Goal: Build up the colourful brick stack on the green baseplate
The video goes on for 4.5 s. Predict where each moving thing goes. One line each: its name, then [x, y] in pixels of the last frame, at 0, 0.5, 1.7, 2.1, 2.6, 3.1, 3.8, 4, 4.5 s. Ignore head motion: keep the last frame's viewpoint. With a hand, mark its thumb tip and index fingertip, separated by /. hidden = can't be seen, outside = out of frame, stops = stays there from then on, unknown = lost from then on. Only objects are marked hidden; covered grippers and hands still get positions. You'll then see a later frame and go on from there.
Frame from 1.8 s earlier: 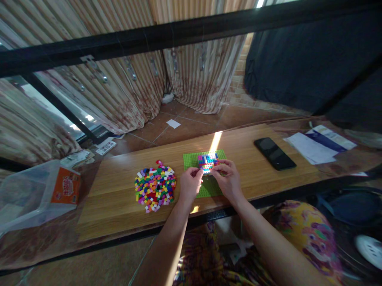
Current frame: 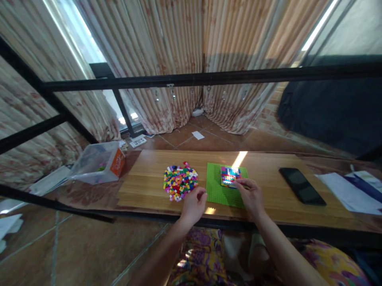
small green brick: hidden hidden [194, 177] [206, 186] [217, 198] stops
left hand: [206, 195]/[208, 194] [198, 203]/[199, 202] [195, 193]/[196, 189] [204, 189]/[204, 188] [216, 200]/[216, 203] [213, 198]/[213, 199] stops
right hand: [236, 182]/[235, 182] [193, 173]/[190, 172] [195, 177]/[193, 172] [207, 188]/[206, 185] [221, 196]/[218, 200] [242, 184]/[239, 183] [238, 183]/[236, 183] stops

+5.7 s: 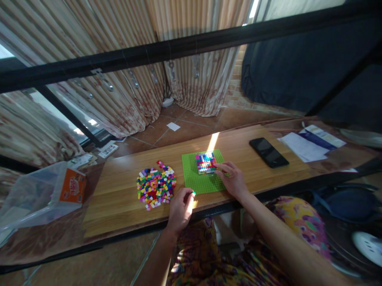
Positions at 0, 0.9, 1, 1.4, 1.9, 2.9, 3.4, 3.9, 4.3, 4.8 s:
right hand: [217, 171]/[213, 166] [217, 170]/[215, 169] [216, 169]/[214, 169] [216, 172]/[213, 169] [216, 177]/[213, 168] [220, 173]/[216, 172] [217, 167]/[215, 167] [215, 161]/[215, 160] [212, 161]/[213, 161] [227, 156]/[222, 160]

